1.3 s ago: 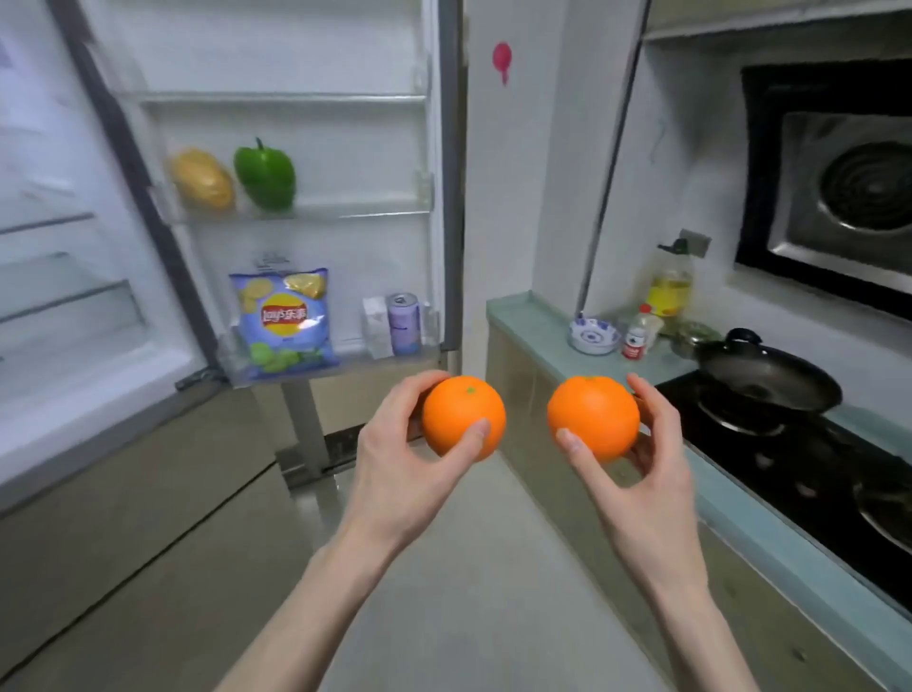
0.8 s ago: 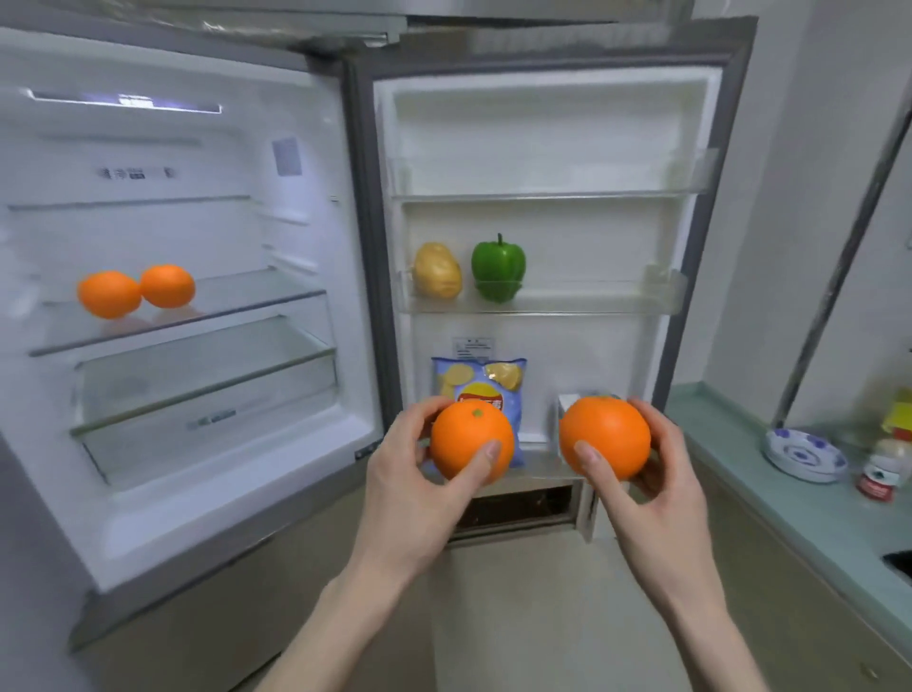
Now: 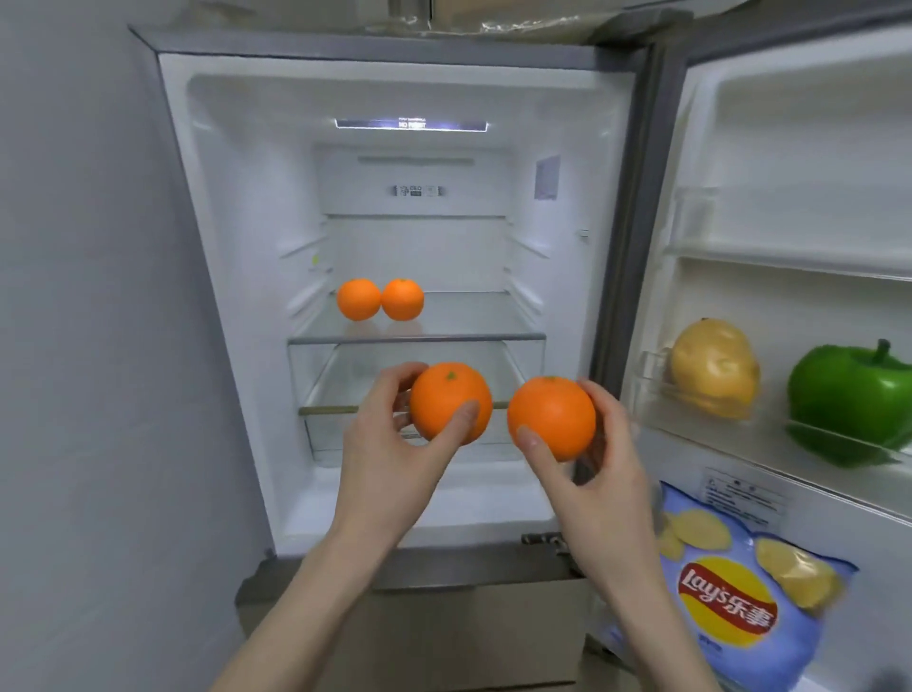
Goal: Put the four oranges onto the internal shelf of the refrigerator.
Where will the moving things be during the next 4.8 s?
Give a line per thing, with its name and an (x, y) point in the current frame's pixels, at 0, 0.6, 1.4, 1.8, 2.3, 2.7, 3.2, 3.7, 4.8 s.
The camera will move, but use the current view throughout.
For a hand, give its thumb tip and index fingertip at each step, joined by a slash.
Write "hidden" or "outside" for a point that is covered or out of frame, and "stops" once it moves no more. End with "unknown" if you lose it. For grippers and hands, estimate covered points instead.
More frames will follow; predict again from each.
orange: (450, 404) (409, 312) (463, 297) (454, 299) stops
orange: (551, 418) (471, 312) (505, 289) (497, 302) stops
left hand: (472, 410)/(433, 368) (423, 309)/(394, 283) (475, 293)/(453, 275) (465, 290)/(443, 284) (465, 306)/(442, 285) (469, 306)/(444, 284) (459, 307)/(436, 284) (460, 341)/(445, 314) (543, 550)/(496, 484)
right hand: (522, 439)/(577, 381) (449, 318)/(490, 287) (489, 291)/(525, 266) (481, 303)/(513, 280) (477, 311)/(508, 285) (475, 312)/(519, 276) (479, 304)/(519, 272) (487, 336)/(515, 302) (639, 517)/(663, 434)

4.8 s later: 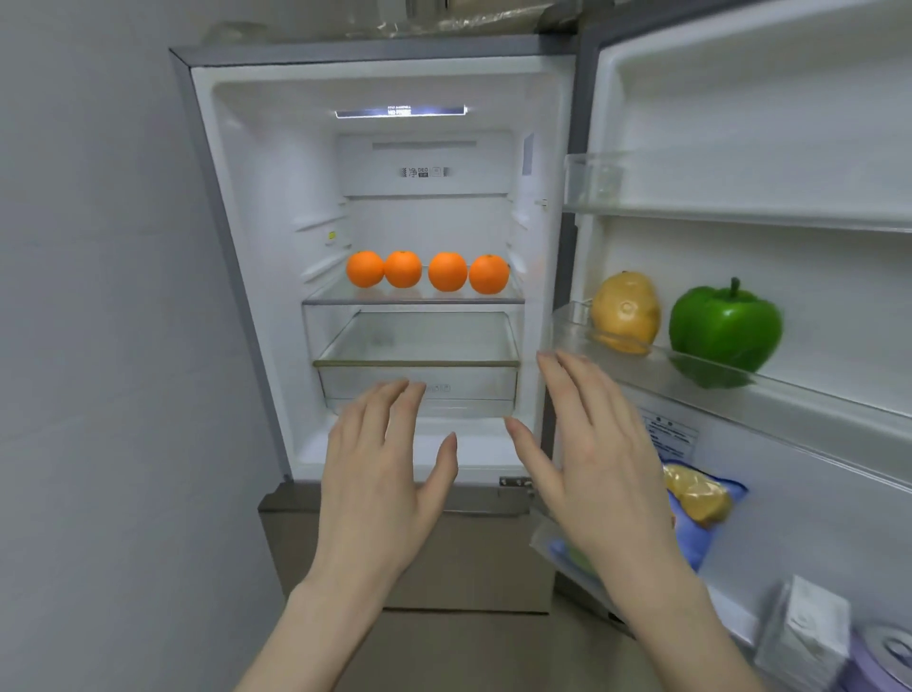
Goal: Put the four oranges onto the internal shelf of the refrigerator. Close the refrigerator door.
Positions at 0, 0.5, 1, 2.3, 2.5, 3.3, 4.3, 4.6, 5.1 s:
refrigerator door: (741, 328) (741, 328) (741, 328) (684, 359) (602, 350) (435, 317) (399, 268) (391, 268) (418, 272)
left hand: (443, 437)/(415, 390) (638, 564)/(592, 481) outside outside unknown
right hand: (519, 417)/(551, 358) (797, 590)/(860, 493) outside unknown

